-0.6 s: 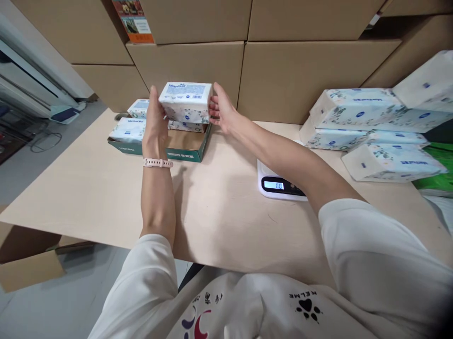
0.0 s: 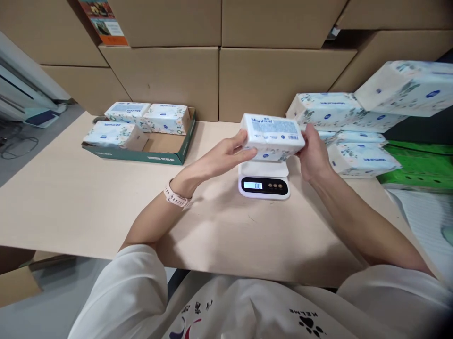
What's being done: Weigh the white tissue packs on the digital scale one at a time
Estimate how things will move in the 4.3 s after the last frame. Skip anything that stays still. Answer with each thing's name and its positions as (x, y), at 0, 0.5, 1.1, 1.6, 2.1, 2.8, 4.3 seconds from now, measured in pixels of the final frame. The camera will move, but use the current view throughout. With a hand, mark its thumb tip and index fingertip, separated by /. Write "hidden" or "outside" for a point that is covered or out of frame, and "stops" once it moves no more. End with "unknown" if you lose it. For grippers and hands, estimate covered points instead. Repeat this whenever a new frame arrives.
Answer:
white floral tissue pack: (273, 137) (272, 151) stops
left hand: (267, 152)/(267, 144) (227, 143)/(228, 145) (224, 154)/(225, 149) (225, 155)/(226, 150) (225, 156)/(226, 150) (222, 150)/(226, 149) (173, 89)/(166, 67)
right hand: (307, 119)/(288, 133) (317, 148)/(303, 152) (310, 150)/(301, 158) (308, 150)/(300, 158) (309, 149)/(300, 159) (315, 150)/(302, 158) (317, 105)/(330, 82)

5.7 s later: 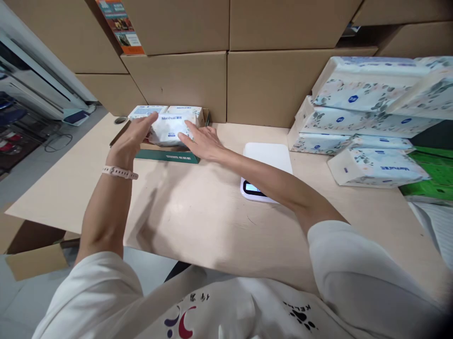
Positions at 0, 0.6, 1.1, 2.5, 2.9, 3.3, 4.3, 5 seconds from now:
white floral tissue pack: (170, 130) (269, 138) (269, 150) (269, 150) (269, 150) (269, 150) (269, 150) (402, 133)
right hand: (172, 133)/(181, 124) (286, 144)/(286, 127) (323, 151)/(307, 152) (314, 155)/(300, 158) (314, 155)/(300, 158) (314, 156)/(299, 158) (313, 161)/(297, 156) (420, 173)/(431, 143)

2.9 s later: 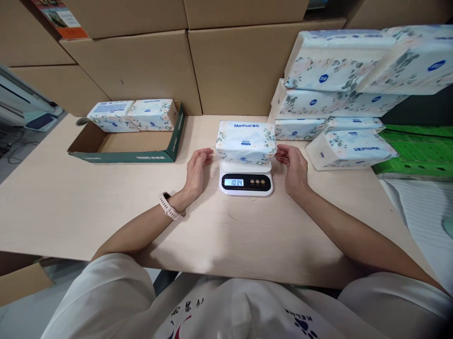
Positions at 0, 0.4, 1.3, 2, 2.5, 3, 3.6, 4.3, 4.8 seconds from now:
white floral tissue pack: (246, 142) (246, 142) (246, 142) (368, 114) (383, 126) stops
white floral tissue pack: (153, 114) (153, 114) (153, 114) (153, 114) (153, 114) (153, 114) (149, 117) (152, 121) (124, 68)
left hand: (205, 150)/(209, 152) (206, 150)/(209, 153) (209, 154)/(213, 148) (325, 164)/(316, 126) (293, 141)/(287, 122) (103, 99)/(118, 109) (121, 102)/(128, 114) (131, 116)/(130, 123) (93, 76)/(92, 76)
right hand: (289, 144)/(277, 148) (289, 145)/(276, 148) (287, 151)/(274, 146) (386, 153)/(396, 122) outside/(438, 128) (264, 114)/(260, 100) (153, 95)/(163, 103) (143, 105)/(163, 115) (123, 60)/(143, 52)

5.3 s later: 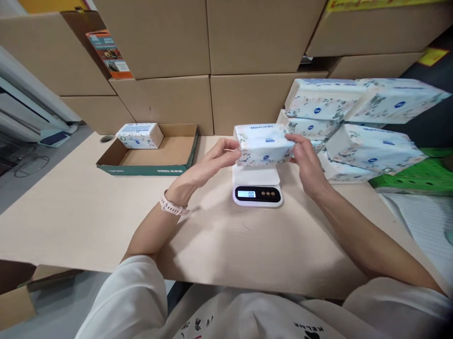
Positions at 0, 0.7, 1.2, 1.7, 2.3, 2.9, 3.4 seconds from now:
white floral tissue pack: (263, 145) (260, 158) stops
left hand: (243, 152)/(240, 151) (239, 156)/(233, 158) (222, 161)/(221, 161) (221, 162)/(222, 162) (222, 162)/(224, 162) (222, 162)/(224, 163) (223, 157)/(229, 159)
right hand: (293, 144)/(283, 137) (288, 157)/(281, 152) (303, 161)/(290, 162) (304, 161)/(288, 163) (304, 160)/(285, 164) (303, 160)/(285, 165) (291, 166)/(280, 158)

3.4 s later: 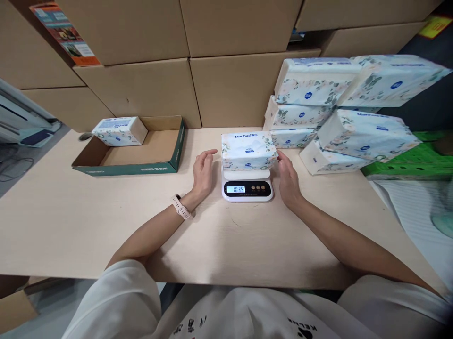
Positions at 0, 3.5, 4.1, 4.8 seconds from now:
white floral tissue pack: (120, 131) (185, 92) (246, 152) (245, 152)
left hand: (210, 152)/(217, 153) (173, 118)/(177, 103) (220, 164)/(222, 151) (207, 167)/(207, 163)
right hand: (280, 158)/(270, 149) (214, 75)/(199, 86) (285, 147)/(271, 146) (289, 159)/(277, 161)

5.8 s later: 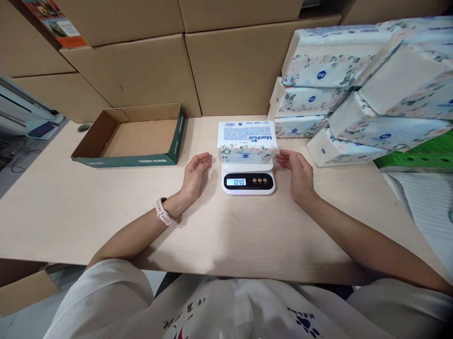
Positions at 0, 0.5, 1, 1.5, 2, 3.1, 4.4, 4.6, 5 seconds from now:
white floral tissue pack: (411, 80) (411, 80) (411, 80) (411, 80) (411, 80) (411, 80) (452, 82) outside (280, 99)
white floral tissue pack: (246, 142) (246, 142) (246, 142) (246, 142) (246, 142) (201, 113) (157, 118) stops
left hand: (210, 161)/(208, 156) (210, 162)/(208, 155) (210, 162)/(208, 156) (210, 162)/(208, 156) (210, 164)/(209, 160) (174, 110)/(184, 111) (375, 62)/(362, 122) (404, 71)/(369, 137) (247, 84)/(272, 85)
right hand: (290, 150)/(278, 153) (288, 150)/(278, 153) (284, 151)/(278, 153) (282, 153)/(278, 154) (282, 154)/(278, 154) (226, 136)/(222, 106) unknown

